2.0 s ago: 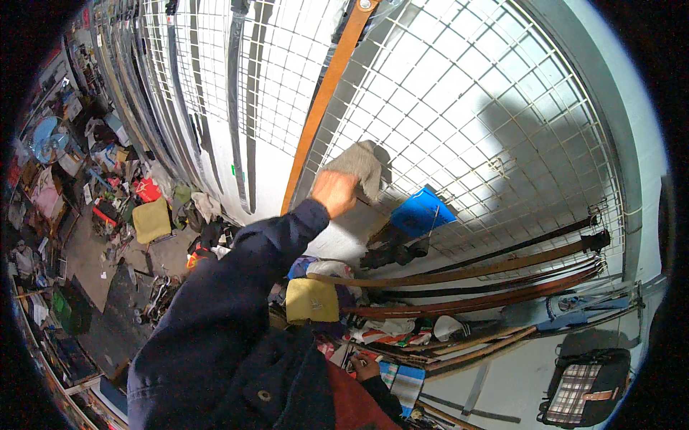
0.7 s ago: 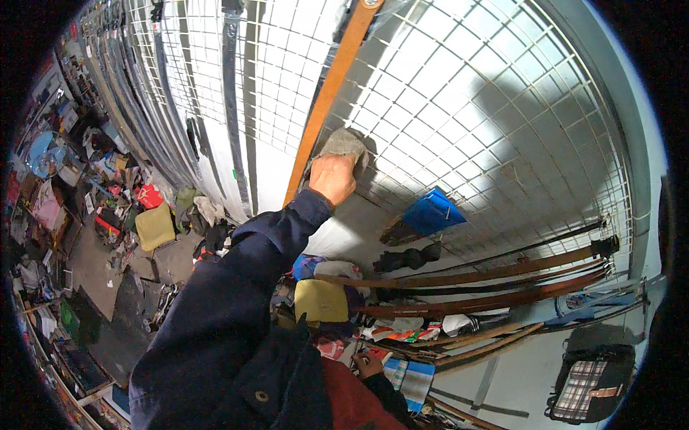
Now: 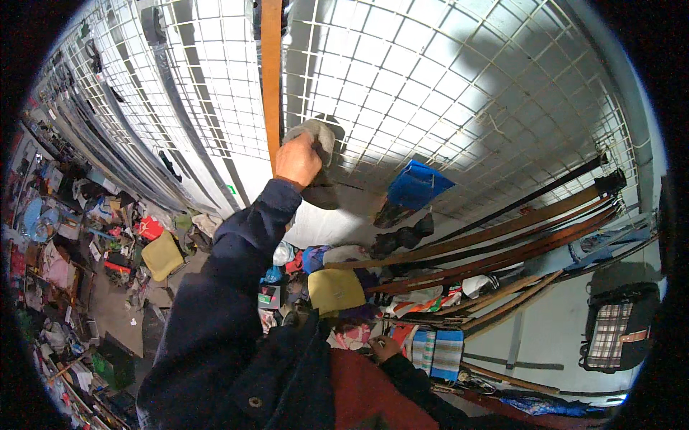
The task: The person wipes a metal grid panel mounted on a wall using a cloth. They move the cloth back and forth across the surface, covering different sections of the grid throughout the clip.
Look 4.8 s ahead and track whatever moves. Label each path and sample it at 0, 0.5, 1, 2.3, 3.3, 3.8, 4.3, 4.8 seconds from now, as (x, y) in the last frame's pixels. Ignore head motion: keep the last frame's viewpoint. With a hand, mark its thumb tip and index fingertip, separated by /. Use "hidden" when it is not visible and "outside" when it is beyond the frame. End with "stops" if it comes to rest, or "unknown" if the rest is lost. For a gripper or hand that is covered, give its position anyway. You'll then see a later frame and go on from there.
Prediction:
grey-beige cloth: (317, 148) (314, 174) (335, 174) (343, 185) (350, 180) (353, 170) (336, 201) (336, 194)
left hand: (313, 149)/(312, 142) (316, 191)/(312, 191) (330, 161)/(334, 154) (325, 165)/(333, 150) (353, 162)/(355, 157) (348, 176)/(348, 168) (345, 173)/(344, 165) (329, 195)/(336, 179)

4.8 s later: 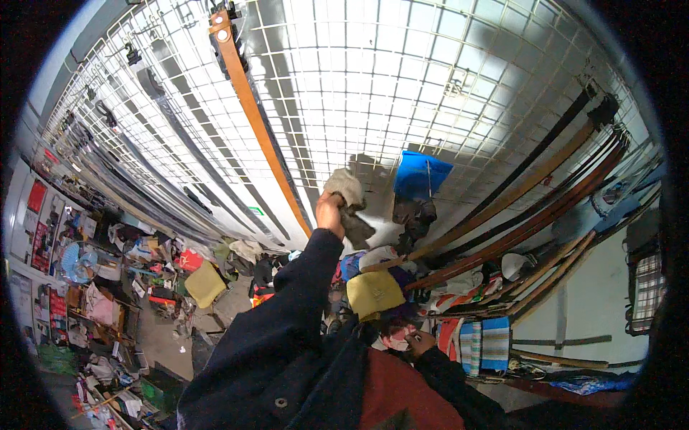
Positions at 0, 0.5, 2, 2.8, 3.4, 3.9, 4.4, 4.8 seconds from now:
grey-beige cloth: (347, 197) (344, 151) (356, 185) (369, 161) (375, 178) (365, 178) (356, 194) (375, 186)
left hand: (340, 198)/(344, 183) (352, 170)/(348, 166) (344, 176)/(346, 164) (367, 173)/(365, 165) (367, 149)/(369, 149) (362, 170)/(361, 162) (369, 162)/(366, 157) (356, 174)/(363, 160)

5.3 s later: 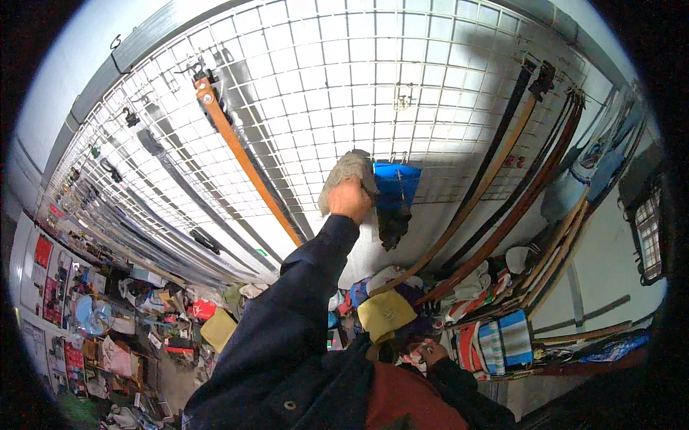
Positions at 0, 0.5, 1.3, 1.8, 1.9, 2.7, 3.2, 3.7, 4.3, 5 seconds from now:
grey-beige cloth: (350, 172) (359, 178) (338, 192) (333, 217) (340, 208) (353, 179) (362, 164) (385, 166) (371, 152) (359, 182)
left hand: (356, 186)/(353, 182) (351, 176)/(349, 164) (331, 185)/(329, 178) (340, 178)/(333, 177) (337, 172)/(334, 173) (351, 189)/(352, 178) (374, 182)/(369, 174) (376, 161)/(376, 151) (370, 174)/(366, 169) (355, 188)/(354, 181)
right hand: (418, 350)/(424, 349) (415, 347)/(419, 345) (408, 337)/(412, 331) (414, 346)/(414, 339) (421, 347)/(412, 344) (426, 351)/(430, 342) (435, 345)/(439, 337) (436, 337)/(440, 330) (435, 341)/(440, 335) (434, 343)/(440, 339)

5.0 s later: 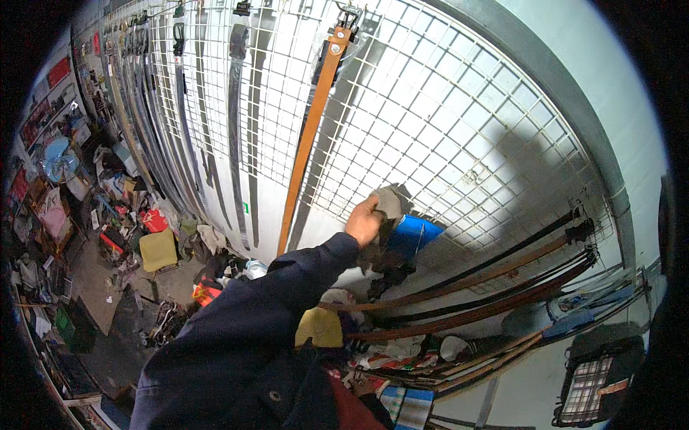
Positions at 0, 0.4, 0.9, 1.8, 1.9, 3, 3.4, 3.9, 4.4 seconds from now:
grey-beige cloth: (385, 210) (358, 189) (368, 181) (387, 211) (387, 212) (373, 195) (361, 233) (372, 223) (309, 267)
left hand: (379, 213)/(382, 206) (376, 193)/(375, 190) (358, 188)/(360, 182) (381, 223)/(382, 217) (381, 224)/(381, 218) (377, 214)/(371, 210) (378, 209)/(377, 205) (376, 210)/(386, 205) (305, 259)/(312, 258)
right hand: (348, 379)/(355, 378) (346, 384)/(351, 386) (351, 385)/(358, 386) (349, 391)/(354, 393) (349, 391)/(354, 393) (339, 377)/(344, 379) (329, 395)/(334, 395) (333, 385)/(337, 388) (396, 298)/(390, 298)

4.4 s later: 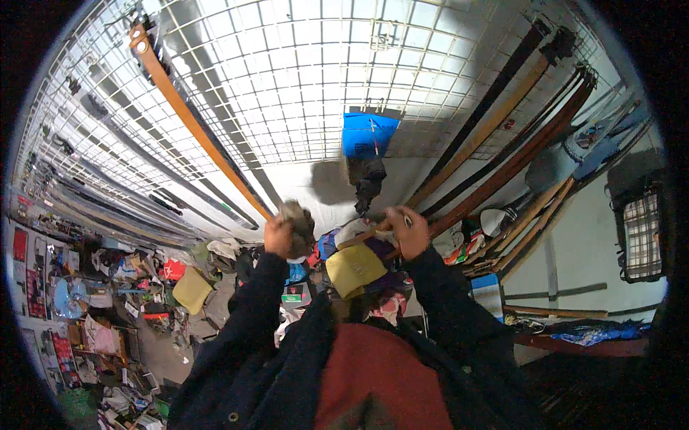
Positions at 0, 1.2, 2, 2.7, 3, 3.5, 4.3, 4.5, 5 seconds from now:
grey-beige cloth: (297, 226) (298, 294) (292, 157) (293, 166) (318, 170) (270, 170) (263, 158) (265, 159) (289, 170)
black gloves: (369, 183) (368, 157) (354, 160) stops
left hand: (288, 221)/(295, 216) (298, 302)/(298, 293) (295, 165)/(295, 162) (303, 164)/(301, 161) (300, 162)/(297, 150) (293, 165)/(288, 156) (270, 167)/(268, 158) (276, 169)/(272, 160) (274, 169)/(273, 164)
right hand: (389, 212)/(385, 213) (385, 128)/(386, 112) (415, 289)/(413, 282) (418, 305)/(416, 306) (413, 297)/(413, 296) (418, 305)/(417, 305) (410, 305)/(410, 305) (413, 307)/(412, 309) (407, 299)/(402, 299)

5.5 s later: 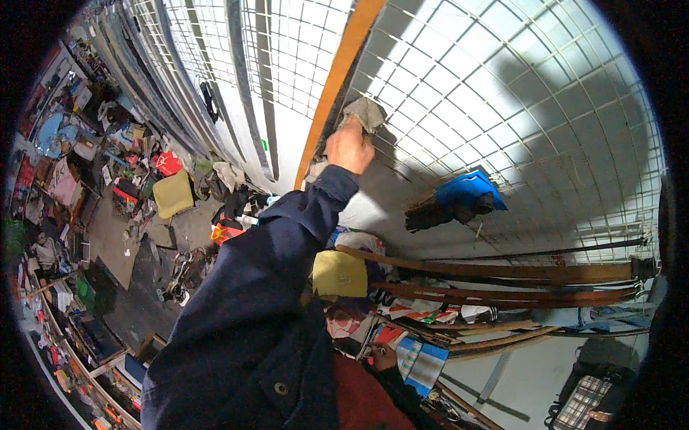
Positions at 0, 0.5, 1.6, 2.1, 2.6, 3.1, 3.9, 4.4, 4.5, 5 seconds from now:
grey-beige cloth: (362, 116) (350, 112) (378, 161) (388, 144) (394, 143) (369, 167) (384, 151) (379, 159) (379, 158) (346, 164)
left hand: (359, 134)/(358, 126) (340, 122)/(343, 114) (392, 185)/(393, 179) (396, 139)/(389, 138) (393, 139)/(395, 136) (368, 157)/(368, 152) (387, 149)/(379, 140) (381, 156)/(380, 149) (379, 156)/(380, 149) (340, 153)/(346, 151)
right hand: (374, 346)/(371, 344) (375, 349)/(372, 347) (375, 360)/(373, 359) (378, 359)/(377, 360) (378, 355)/(377, 354) (380, 361)/(378, 360) (378, 365)/(375, 365) stops

